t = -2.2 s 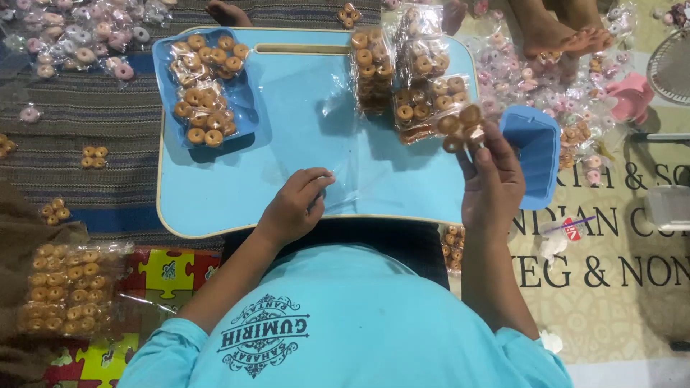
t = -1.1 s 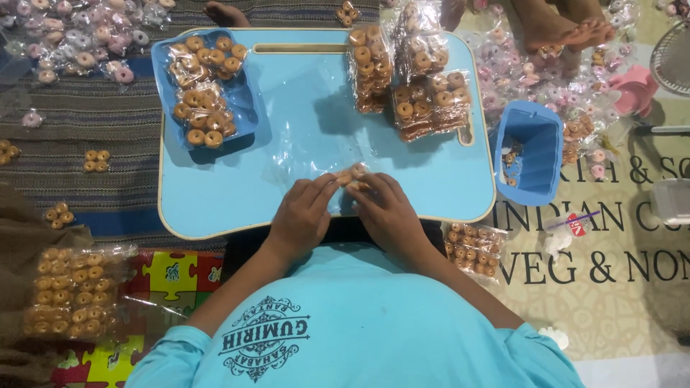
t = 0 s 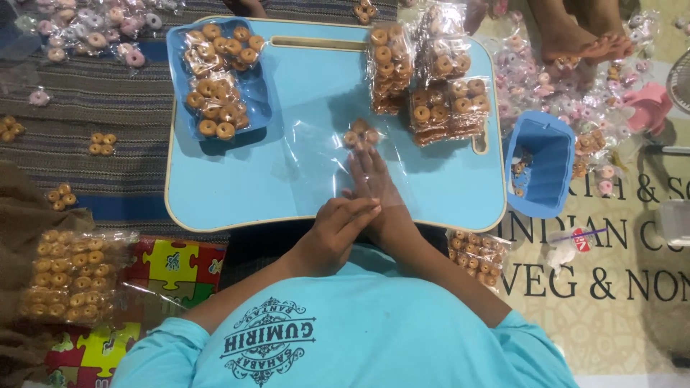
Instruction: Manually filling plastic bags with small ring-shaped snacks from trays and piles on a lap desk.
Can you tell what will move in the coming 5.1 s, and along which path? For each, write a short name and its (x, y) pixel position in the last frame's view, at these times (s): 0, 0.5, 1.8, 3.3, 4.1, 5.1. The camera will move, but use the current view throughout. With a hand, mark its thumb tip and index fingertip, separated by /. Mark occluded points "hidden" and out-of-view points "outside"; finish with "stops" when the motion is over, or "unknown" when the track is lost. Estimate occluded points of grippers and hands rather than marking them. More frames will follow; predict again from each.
clear plastic bag: (347, 167) (336, 166) (336, 150) (345, 150) (335, 147) (352, 161)
small packet of four brown rings: (360, 136) (340, 138) (353, 104) stops
small packet of four brown rings: hidden hidden hidden (365, 220) (332, 180) (324, 148)
left hand: (361, 222)/(386, 209) (355, 229)/(382, 211) (347, 221)/(377, 203) (348, 226)/(367, 203) (341, 223)/(365, 199) (367, 247)/(380, 224)
right hand: (346, 192)/(351, 158) (333, 190)/(343, 147) (361, 234)/(365, 229) (387, 236)/(370, 218) (345, 209)/(339, 182) (334, 186)/(327, 166)

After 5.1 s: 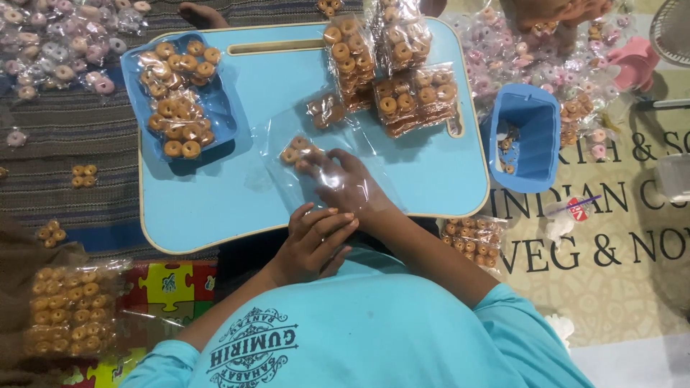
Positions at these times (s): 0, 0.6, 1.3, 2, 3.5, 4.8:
small packet of four brown rings: (299, 154) (297, 153) (299, 146) (300, 140) (294, 132) (284, 128)
left hand: (349, 248)/(357, 224) (353, 261)/(365, 235) (280, 188)/(268, 154) (289, 186)/(272, 156) (291, 161)/(287, 144) (299, 169)/(282, 142)
right hand: (314, 190)/(303, 171) (310, 197)/(300, 171) (312, 184)/(296, 160) (309, 184)/(303, 152) (310, 188)/(315, 163) (482, 119)/(487, 111)

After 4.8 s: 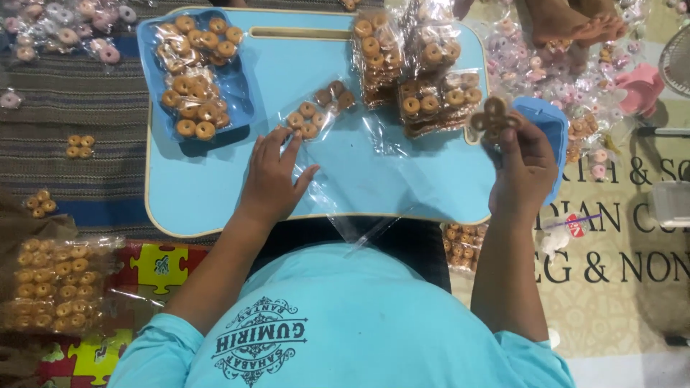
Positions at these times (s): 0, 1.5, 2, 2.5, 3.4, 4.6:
clear plastic bag: (347, 160) (338, 149) (335, 157) (331, 153) (353, 163) (358, 159)
small packet of four brown rings: (305, 120) (305, 120) (305, 120) (305, 120) (317, 131) (319, 128)
small packet of four brown rings: (494, 122) (360, 196) (315, 167) (299, 145) (304, 154) (308, 150)
left hand: (315, 163)/(300, 134) (363, 220)/(359, 224) (366, 225)/(355, 228) (356, 225)/(350, 222) (287, 153)/(286, 130) (302, 161)/(309, 131)
right hand: (509, 130)/(514, 123) (373, 218)/(358, 206) (337, 185)/(328, 157) (313, 162)/(308, 146) (340, 169)/(324, 150) (330, 174)/(322, 146)

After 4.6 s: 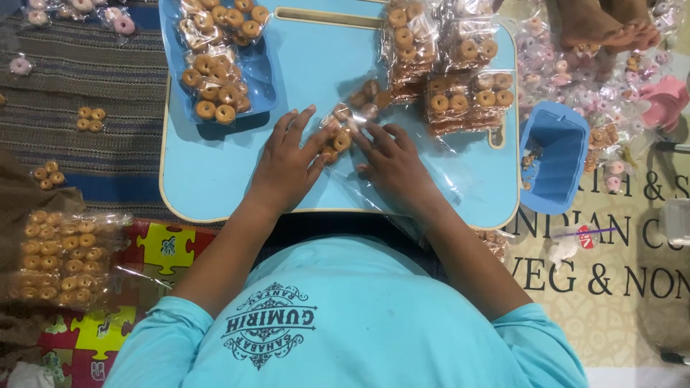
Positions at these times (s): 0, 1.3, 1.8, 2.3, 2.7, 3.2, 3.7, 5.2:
small packet of four brown rings: (332, 142) (319, 133) stops
small packet of four brown rings: (216, 102) (221, 101) (293, 161) (342, 201) (360, 195) (402, 219) (483, 182) (484, 257)
left hand: (324, 153)/(333, 123) (236, 141)/(224, 96) (281, 165)/(286, 140) (347, 201)/(342, 187) (358, 214)/(359, 191) (373, 261)/(395, 222) (303, 164)/(305, 147) (328, 184)/(322, 162)
right hand: (350, 168)/(345, 139) (466, 243)/(456, 232) (436, 229)/(430, 212) (424, 236)/(419, 209) (394, 245)/(380, 207) (401, 239)/(402, 202) (488, 183)/(499, 166) (494, 268)/(486, 253)

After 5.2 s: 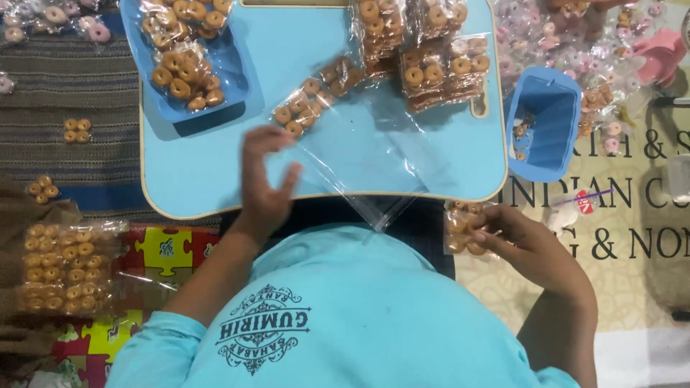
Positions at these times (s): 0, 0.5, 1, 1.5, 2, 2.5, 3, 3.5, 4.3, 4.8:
small packet of four brown rings: (470, 228) (397, 186) (359, 142) (356, 136) (340, 144) (339, 123) (336, 102) (340, 87) (334, 78) (335, 78)
left hand: (301, 165)/(292, 143) (391, 257)/(407, 219) (388, 249)/(390, 190) (389, 249)/(393, 191) (388, 253)/(396, 203) (369, 214)/(383, 183) (365, 209)/(381, 184) (365, 208)/(382, 185) (358, 207)/(377, 177) (363, 232)/(379, 179)
right hand: (481, 239)/(474, 225) (420, 207)/(411, 184) (384, 179)/(362, 161) (363, 186)/(359, 160) (365, 182)/(357, 165) (368, 181)/(351, 138) (342, 163)/(348, 120) (350, 164)/(354, 125) (338, 146)/(336, 100) (365, 200)/(346, 158)

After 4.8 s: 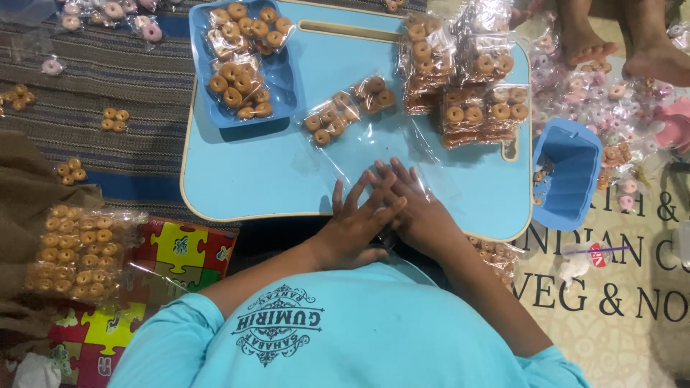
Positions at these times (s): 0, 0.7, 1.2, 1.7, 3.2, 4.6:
clear plastic bag: (375, 154) (374, 157) (374, 157) (374, 157) (393, 169) (395, 168)
small packet of four brown rings: (232, 84) (228, 86) (361, 147) (515, 205) (391, 161) (378, 143)
left hand: (379, 251)/(402, 201) (269, 117)/(253, 103) (316, 181)/(336, 156) (387, 237)/(402, 214) (326, 139)/(326, 122) (329, 147)/(329, 132)
right hand: (385, 219)/(372, 177) (440, 246)/(431, 243) (450, 234)/(451, 214) (527, 213)/(546, 194) (413, 193)/(400, 179) (393, 199)/(383, 160)

